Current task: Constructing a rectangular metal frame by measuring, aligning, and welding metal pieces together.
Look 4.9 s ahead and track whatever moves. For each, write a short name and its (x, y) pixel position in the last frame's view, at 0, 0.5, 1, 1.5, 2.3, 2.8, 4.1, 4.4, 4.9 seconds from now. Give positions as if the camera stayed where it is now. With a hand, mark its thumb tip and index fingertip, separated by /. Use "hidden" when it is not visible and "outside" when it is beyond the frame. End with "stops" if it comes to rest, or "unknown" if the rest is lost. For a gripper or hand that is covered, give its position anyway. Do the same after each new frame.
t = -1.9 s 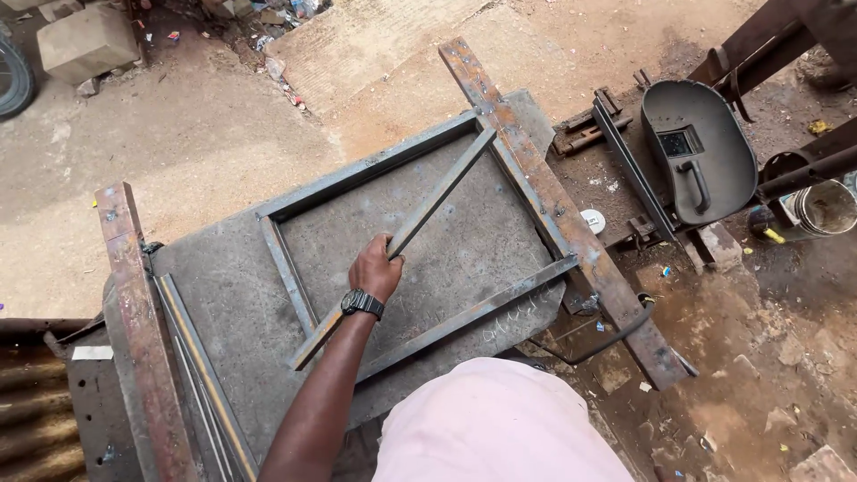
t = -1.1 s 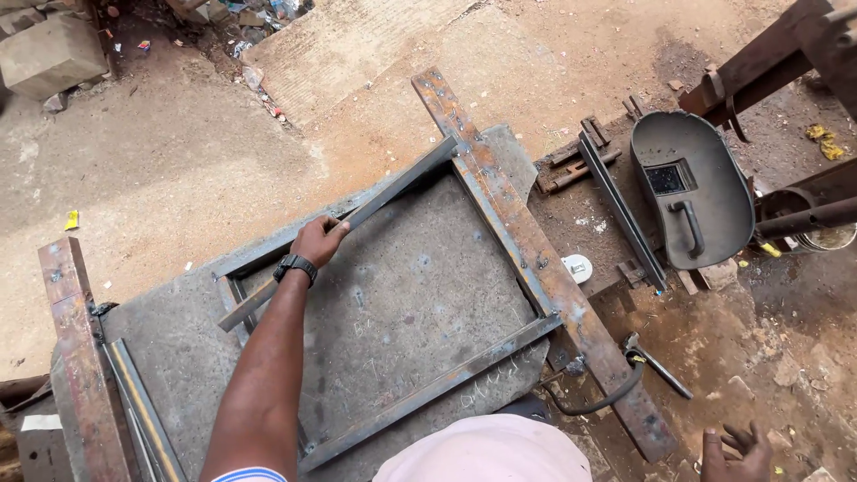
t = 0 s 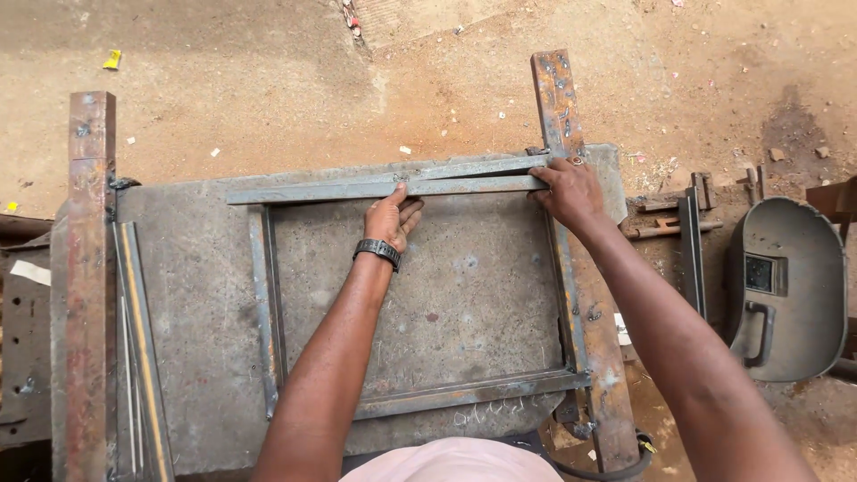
long grey angle-iron bar: (388, 190) (404, 181) (421, 183) (418, 180) (377, 175) (369, 175) (378, 176) (392, 167) (396, 171)
short grey angle-iron bar: (688, 261) (688, 261) (688, 261) (688, 261) (688, 261) (682, 267) (635, 267) (571, 247) (567, 249)
left hand: (402, 186)/(407, 189) (420, 189)/(416, 192) (367, 184)/(372, 181) (363, 184)/(373, 178) (343, 189)/(346, 166) (344, 191)/(345, 167) (348, 193)/(352, 173) (351, 186)/(357, 166) (354, 189)/(361, 166)
right hand: (532, 199)/(532, 173) (538, 174)/(538, 146) (549, 184)/(552, 153) (547, 178)/(547, 149) (672, 324)/(696, 313) (699, 297)/(716, 291) (632, 289)/(639, 278) (573, 285)/(587, 270) (566, 286)/(588, 270)

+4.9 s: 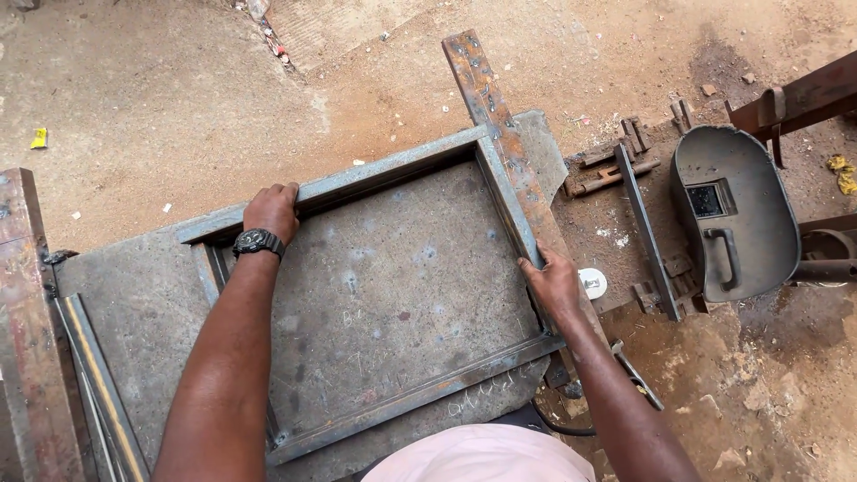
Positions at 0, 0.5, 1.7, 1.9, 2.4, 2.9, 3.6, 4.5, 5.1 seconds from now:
short grey angle-iron bar: (518, 228) (519, 228) (520, 230) (520, 229) (518, 228) (512, 239) (508, 242) (512, 232) (510, 231)
left hand: (293, 212)/(295, 188) (292, 213)/(294, 188) (293, 211)/(294, 188) (292, 214)/(291, 192) (289, 211)/(290, 193) (288, 202)/(292, 201) (286, 206)/(290, 199) (396, 173)/(396, 159) (399, 172)/(393, 156)
right hand: (520, 262)/(538, 242) (516, 262)/(535, 242) (518, 263)/(534, 245) (520, 264)/(535, 243) (518, 261)/(535, 242) (514, 269)/(525, 253) (511, 271)/(526, 252) (510, 265)/(524, 246) (511, 264)/(524, 245)

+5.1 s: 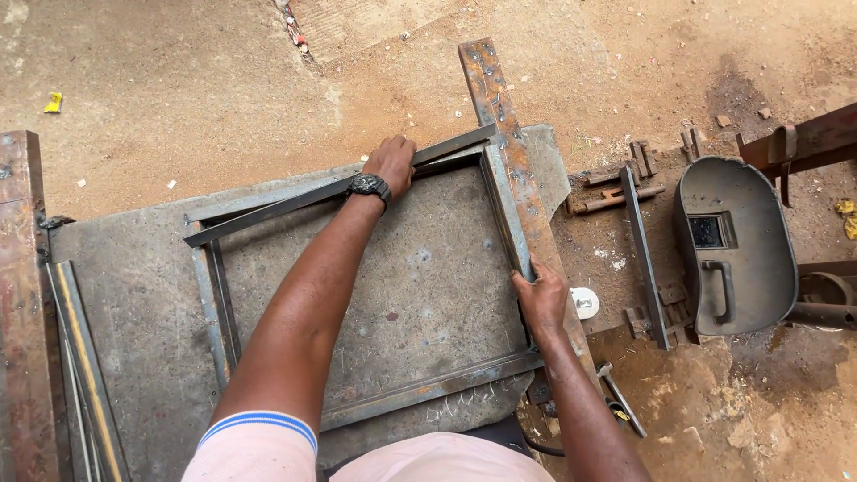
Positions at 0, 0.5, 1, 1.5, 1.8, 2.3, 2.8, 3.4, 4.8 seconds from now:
long grey angle-iron bar: (341, 186) (333, 181) (336, 179) (335, 179) (337, 179) (337, 178) (347, 179) (364, 172) (332, 179)
left hand: (412, 171)/(408, 155) (414, 172)/(404, 162) (428, 170)/(407, 159) (426, 170)/(408, 157) (427, 172)/(409, 158) (427, 171)/(409, 160) (432, 172)/(417, 161) (438, 173)/(424, 160) (423, 170)/(405, 154)

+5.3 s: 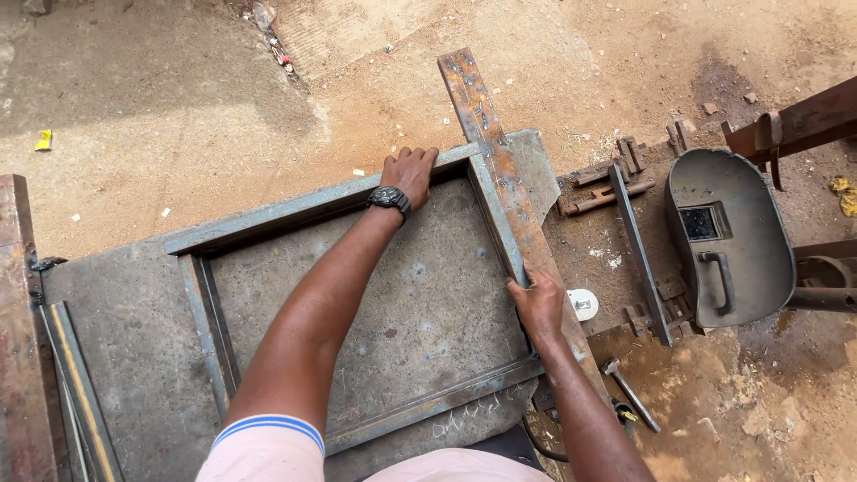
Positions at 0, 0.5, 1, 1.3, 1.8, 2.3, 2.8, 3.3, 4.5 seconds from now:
welding electrode holder with cable: (624, 412) (624, 412) (624, 412) (624, 412) (622, 418) (621, 422) (697, 433) hidden (552, 253)
left hand: (417, 176)/(430, 157) (497, 193)/(441, 151) stops
right hand: (510, 284)/(526, 262) (508, 284)/(523, 264) (507, 285)/(525, 267) (508, 288)/(526, 268) (597, 323)/(612, 315) (614, 397)/(607, 407) (675, 441)/(683, 437) unknown

